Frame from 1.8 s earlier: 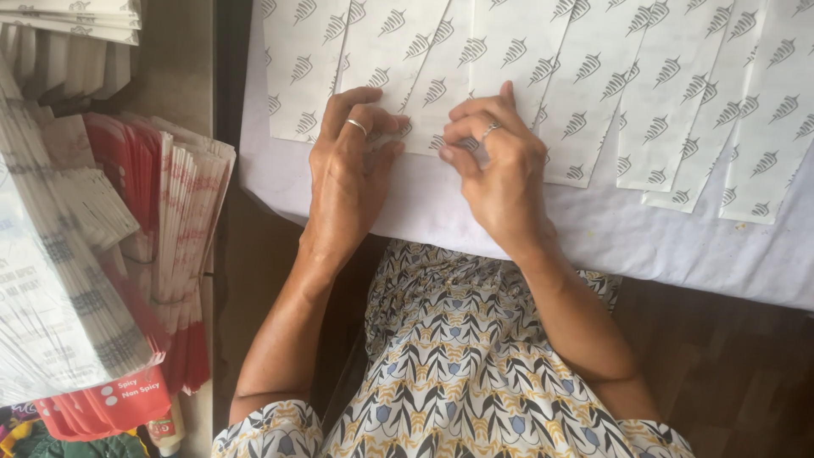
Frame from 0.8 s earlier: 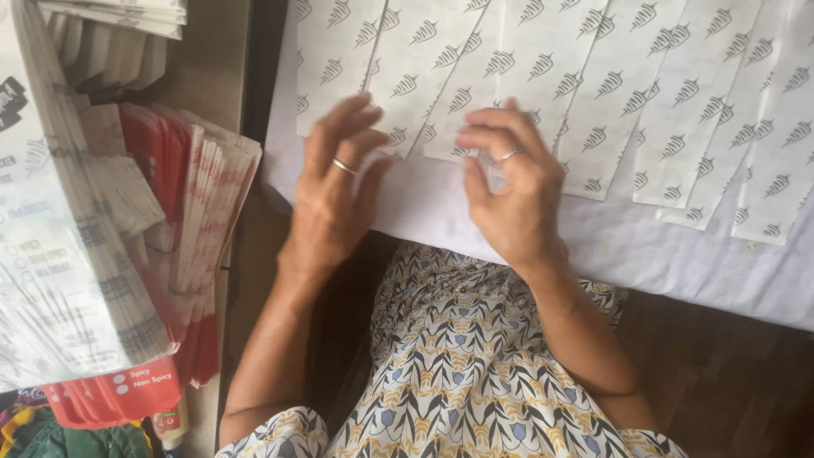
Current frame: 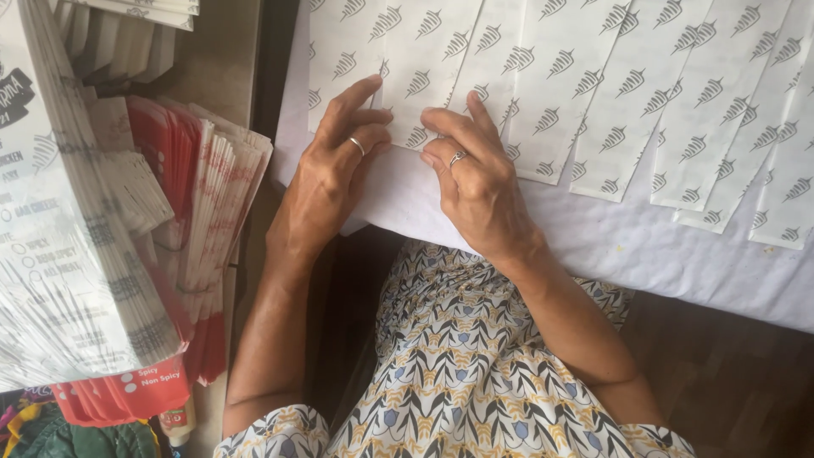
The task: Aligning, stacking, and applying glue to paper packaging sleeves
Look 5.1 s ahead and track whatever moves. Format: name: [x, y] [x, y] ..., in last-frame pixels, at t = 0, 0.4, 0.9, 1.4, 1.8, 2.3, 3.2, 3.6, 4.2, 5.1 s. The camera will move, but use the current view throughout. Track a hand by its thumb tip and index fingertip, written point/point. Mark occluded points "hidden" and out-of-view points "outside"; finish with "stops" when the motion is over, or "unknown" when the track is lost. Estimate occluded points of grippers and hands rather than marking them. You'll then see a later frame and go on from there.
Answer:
thin stack of white printed paper sleeves: [572, 83] [572, 83] [572, 83] [572, 83] [572, 83] [572, 83] [572, 83] [572, 83] [572, 83] [614, 62]
left hand: [385, 142]/[381, 141] [384, 137]/[379, 136] [365, 138]/[379, 116] [388, 132]/[374, 97] [328, 121]/[340, 102] [307, 132]/[313, 105] [317, 121]/[310, 122] [317, 124]/[295, 108] [313, 126]/[292, 94] [425, 57]/outside
right hand: [427, 145]/[428, 154] [425, 138]/[435, 153] [425, 143]/[430, 129] [417, 138]/[425, 127] [435, 146]/[420, 118] [355, 144]/[354, 127] [364, 121]/[368, 135] [337, 122]/[357, 110] [368, 128]/[360, 110] [757, 157]/outside

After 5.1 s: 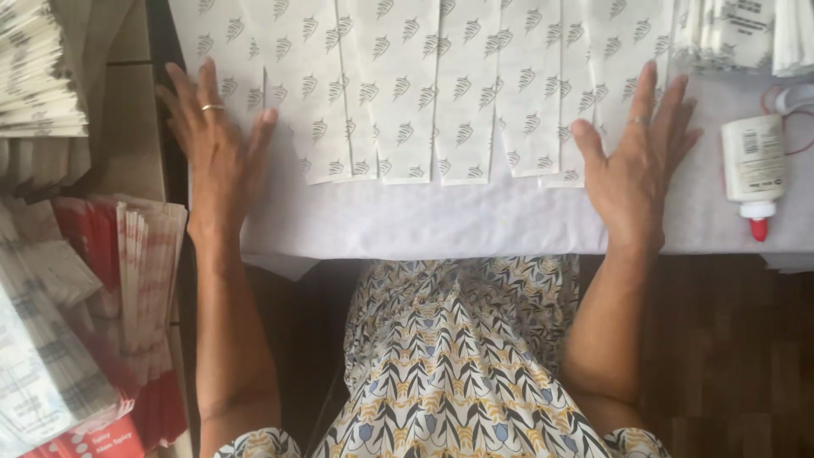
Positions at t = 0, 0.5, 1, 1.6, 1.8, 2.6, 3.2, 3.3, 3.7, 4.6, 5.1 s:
thin stack of white printed paper sleeves: [426, 79] [474, 81] [481, 72] [481, 72] [481, 72] [485, 66] [505, 72] [517, 72] [434, 100] [480, 159] [491, 157]
left hand: [272, 112]/[210, 64] [465, 120]/[417, 61] [464, 242]/[483, 222] [433, 246]/[440, 251] [418, 249]/[431, 248] [487, 102]/[445, 67] [477, 134]/[458, 103] [458, 136]/[434, 109] [422, 125]/[430, 98] [414, 169]/[388, 113] [424, 159]/[402, 113]
right hand: [569, 121]/[644, 64] [462, 176]/[518, 99] [528, 244]/[540, 226] [646, 241]/[641, 252] [672, 249]/[677, 256] [502, 96]/[557, 53] [514, 117]/[534, 52] [524, 112]/[548, 47] [504, 189]/[529, 79] [564, 182]/[587, 156] [619, 178]/[615, 158]

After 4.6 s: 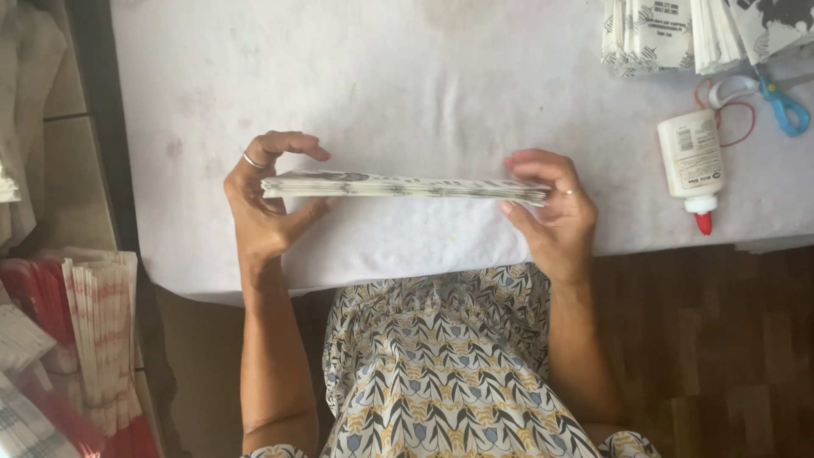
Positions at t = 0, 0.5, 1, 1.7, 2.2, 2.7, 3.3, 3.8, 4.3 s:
thin stack of white printed paper sleeves: [404, 187] [415, 184] [423, 187] [436, 258] [464, 313] [520, 303] [575, 236] hidden hidden
left hand: [349, 199]/[315, 147] [359, 187]/[329, 146] [358, 185]/[336, 153] [553, 346]/[544, 285] [622, 406]/[612, 401] [585, 343]/[581, 334] [471, 225]/[471, 214] [387, 126]/[391, 122] [390, 121]/[393, 116]
right hand: [499, 198]/[518, 171] [552, 189]/[547, 170] [525, 202]/[537, 178] [588, 302]/[670, 283] [601, 367]/[645, 360] [649, 282]/[682, 279] [691, 230]/[721, 226] unknown

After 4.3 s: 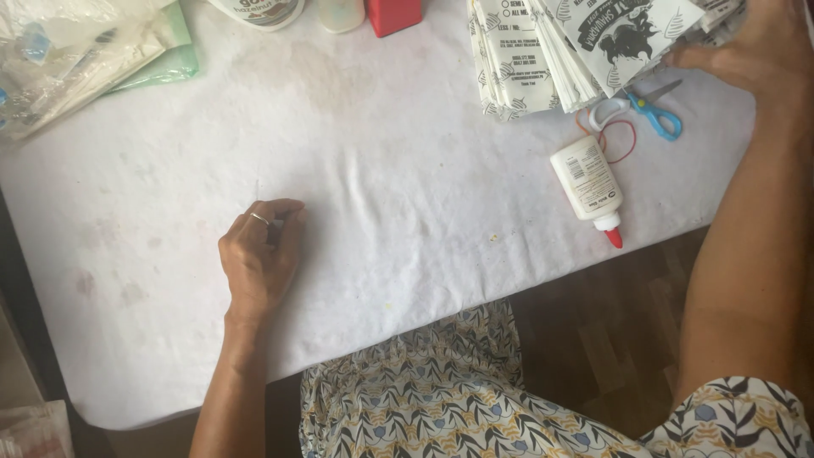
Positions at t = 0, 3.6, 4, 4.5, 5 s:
thick stack of white printed paper sleeves: hidden hidden [321, 300] [335, 294] [348, 256]
left hand: [296, 214]/[298, 209] [319, 307]/[149, 193] [254, 337]/[92, 275] [208, 396]/[200, 261] [273, 298]/[193, 169]

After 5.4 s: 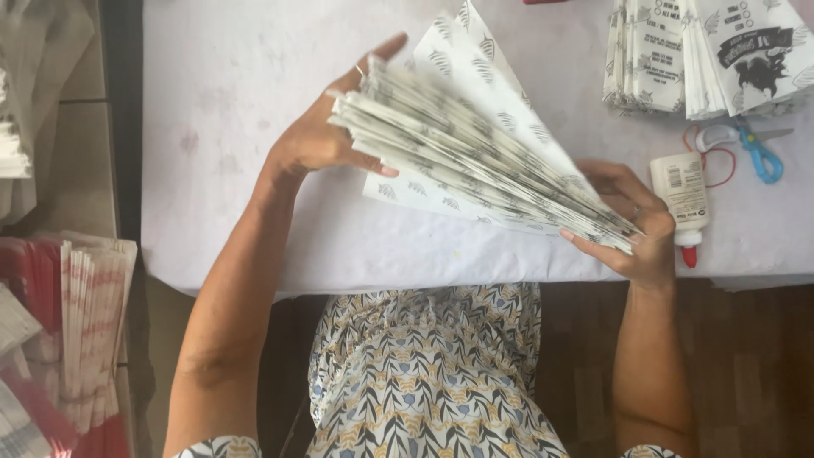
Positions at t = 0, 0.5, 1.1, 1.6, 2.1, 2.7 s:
thick stack of white printed paper sleeves: [477, 155] [479, 168] [475, 172] [474, 185] [482, 180] [480, 191]
left hand: [395, 174]/[401, 48] [395, 196]/[390, 66] [401, 195]/[388, 74] [394, 190]/[398, 132] [407, 196]/[413, 101] [401, 189]/[410, 156]
right hand: [564, 228]/[572, 195] [562, 245]/[598, 161] [583, 262]/[592, 172] [608, 225]/[583, 177] [612, 292]/[594, 170] [742, 209]/[579, 156]

